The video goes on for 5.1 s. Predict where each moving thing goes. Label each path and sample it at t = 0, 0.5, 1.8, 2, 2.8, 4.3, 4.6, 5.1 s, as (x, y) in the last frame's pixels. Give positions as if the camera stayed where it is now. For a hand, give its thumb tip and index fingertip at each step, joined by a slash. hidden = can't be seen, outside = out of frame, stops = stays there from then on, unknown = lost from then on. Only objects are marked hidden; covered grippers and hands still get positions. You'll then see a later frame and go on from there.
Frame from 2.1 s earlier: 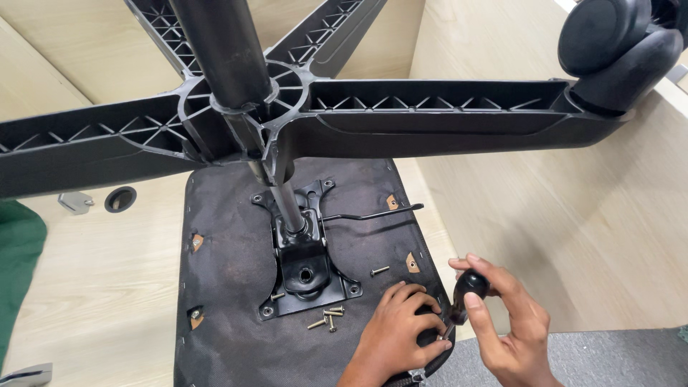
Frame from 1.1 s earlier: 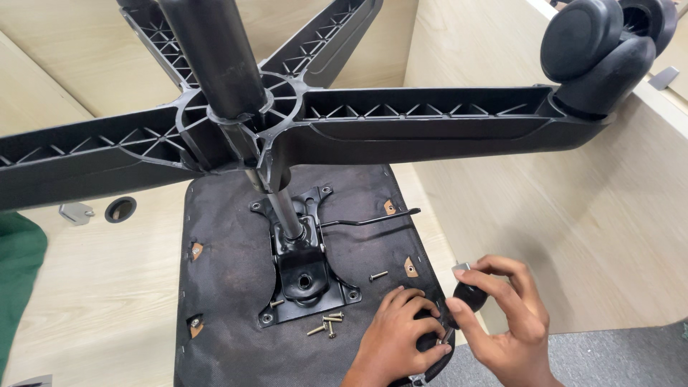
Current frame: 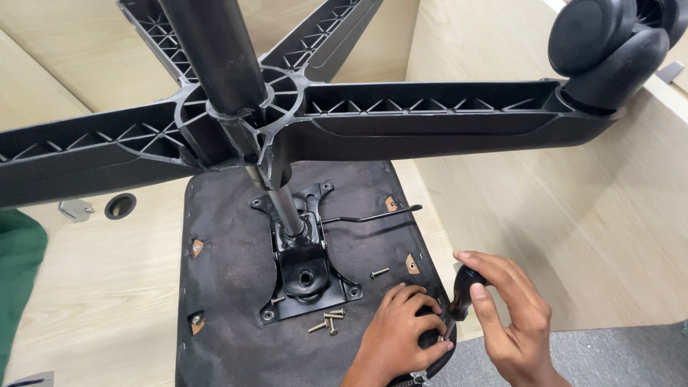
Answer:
black-handled screwdriver: (462, 295) (465, 299) (466, 294) (466, 293) (468, 302) stops
right hand: (477, 286)/(468, 261) (472, 288)/(470, 266) (457, 286)/(466, 260) (465, 283)/(470, 255) (460, 287)/(472, 260) (485, 302)/(482, 282) (482, 298)/(480, 270) (476, 299)/(477, 279)

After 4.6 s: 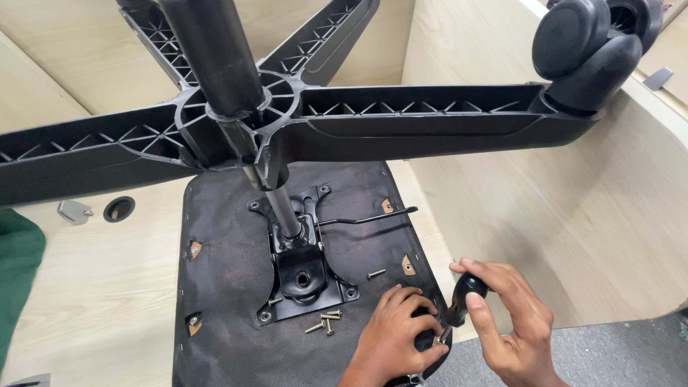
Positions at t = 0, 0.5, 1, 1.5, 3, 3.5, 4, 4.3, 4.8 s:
black-handled screwdriver: (461, 301) (461, 304) (465, 304) (466, 305) (484, 293) (441, 287) (430, 281) stops
right hand: (472, 295)/(470, 268) (466, 296)/(467, 276) (456, 298)/(472, 274) (458, 291)/(469, 272) (491, 245)/(478, 238) (404, 231)/(395, 241) (398, 228)/(387, 241) stops

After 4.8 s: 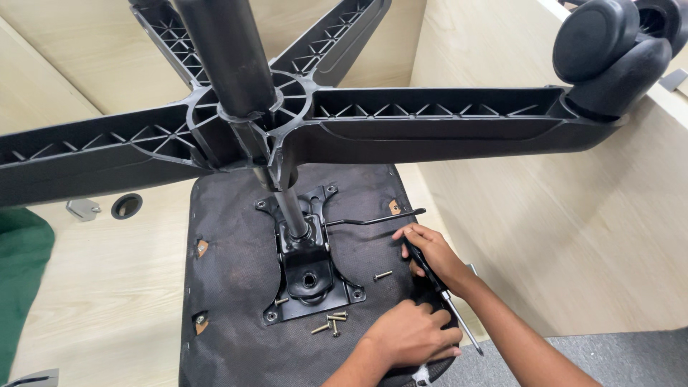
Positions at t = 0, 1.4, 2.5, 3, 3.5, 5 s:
black-handled screwdriver: (439, 284) (475, 331) (483, 326) (486, 325) (485, 335) (480, 313)
right hand: (407, 230)/(395, 241) (474, 306)/(478, 295) (479, 318)/(513, 304) (484, 316)/(510, 299) (482, 331)/(497, 313) (500, 317)/(496, 289)

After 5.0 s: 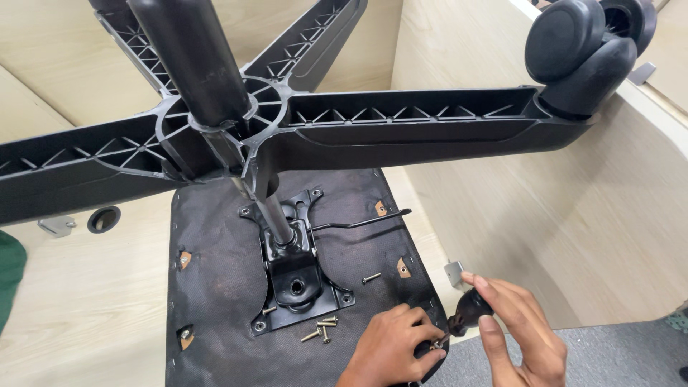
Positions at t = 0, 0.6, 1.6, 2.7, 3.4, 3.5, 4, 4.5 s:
right hand: (485, 318)/(481, 289) (460, 312)/(468, 286) (476, 313)/(479, 284) (469, 305)/(476, 280) (456, 296)/(467, 274) (466, 304)/(474, 274) (471, 308)/(470, 287) (449, 305)/(460, 276)

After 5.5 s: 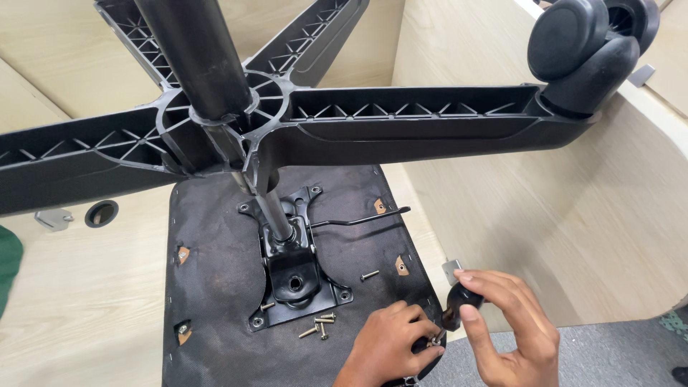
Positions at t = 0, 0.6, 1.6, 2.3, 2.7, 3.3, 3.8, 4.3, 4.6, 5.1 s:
right hand: (464, 305)/(468, 283) (457, 290)/(466, 268) (474, 307)/(468, 286) (465, 305)/(467, 276) (461, 309)/(462, 275) (452, 313)/(461, 286) (451, 302)/(462, 279) (457, 307)/(468, 279) (452, 315)/(466, 284) (463, 300)/(471, 277)

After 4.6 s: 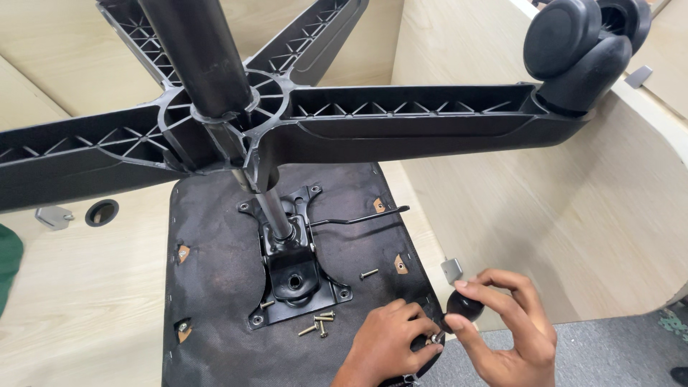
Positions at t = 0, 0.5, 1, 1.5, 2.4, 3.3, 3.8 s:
black-handled screwdriver: (459, 311) (464, 307) (474, 290) (469, 283) (398, 269) (278, 262) (196, 239)
metal screw: (433, 339) (435, 339) (438, 338) (435, 333) hidden hidden (330, 299)
left hand: (439, 351)/(432, 335) (439, 351)/(435, 338) (443, 349)/(439, 337) (448, 342)/(430, 325) (330, 295)/(328, 275) (222, 283)/(217, 282) (189, 267)/(175, 260)
right hand: (449, 312)/(462, 280) (460, 296)/(467, 274) (490, 272)/(495, 254) (487, 266)/(494, 251) (391, 276)/(401, 244) (270, 284)/(288, 238) (196, 252)/(199, 223)

